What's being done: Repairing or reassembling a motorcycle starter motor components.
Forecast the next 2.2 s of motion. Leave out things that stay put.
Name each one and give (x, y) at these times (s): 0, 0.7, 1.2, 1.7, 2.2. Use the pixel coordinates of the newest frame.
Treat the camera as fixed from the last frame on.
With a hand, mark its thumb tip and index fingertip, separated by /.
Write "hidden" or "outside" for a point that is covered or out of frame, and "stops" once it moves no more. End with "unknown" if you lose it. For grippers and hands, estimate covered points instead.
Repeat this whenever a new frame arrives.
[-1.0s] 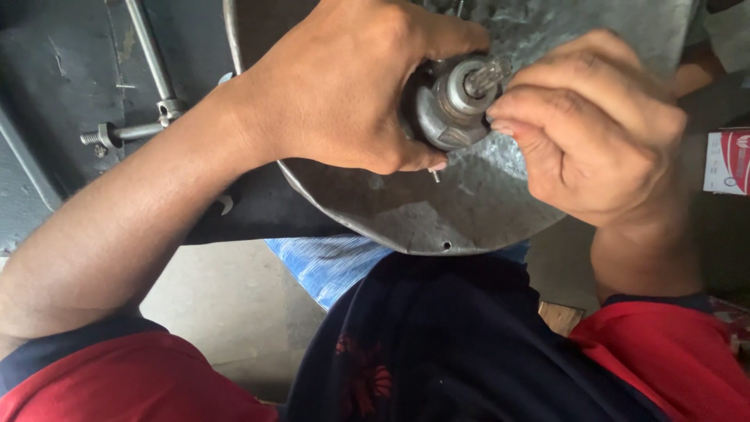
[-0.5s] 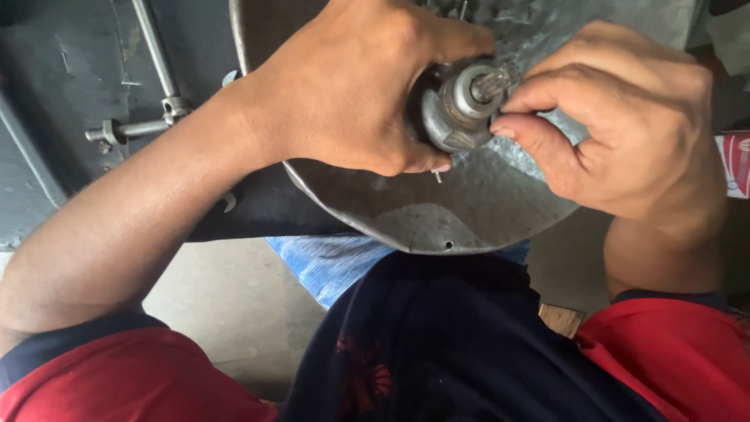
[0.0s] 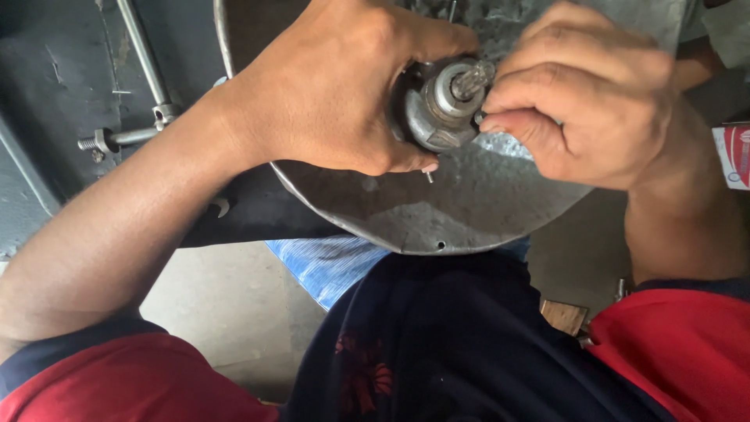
small silver open-end wrench: hidden (532, 62) (537, 157) (499, 172) (490, 196)
left hand: (418, 170)/(467, 63) (418, 165)/(468, 60) (417, 168)/(463, 52) (415, 171)/(455, 53) (413, 169)/(457, 57)
right hand: (485, 103)/(501, 89) (517, 87)/(513, 67) (548, 163)/(547, 146) (492, 172)/(495, 158) (476, 172)/(484, 152)

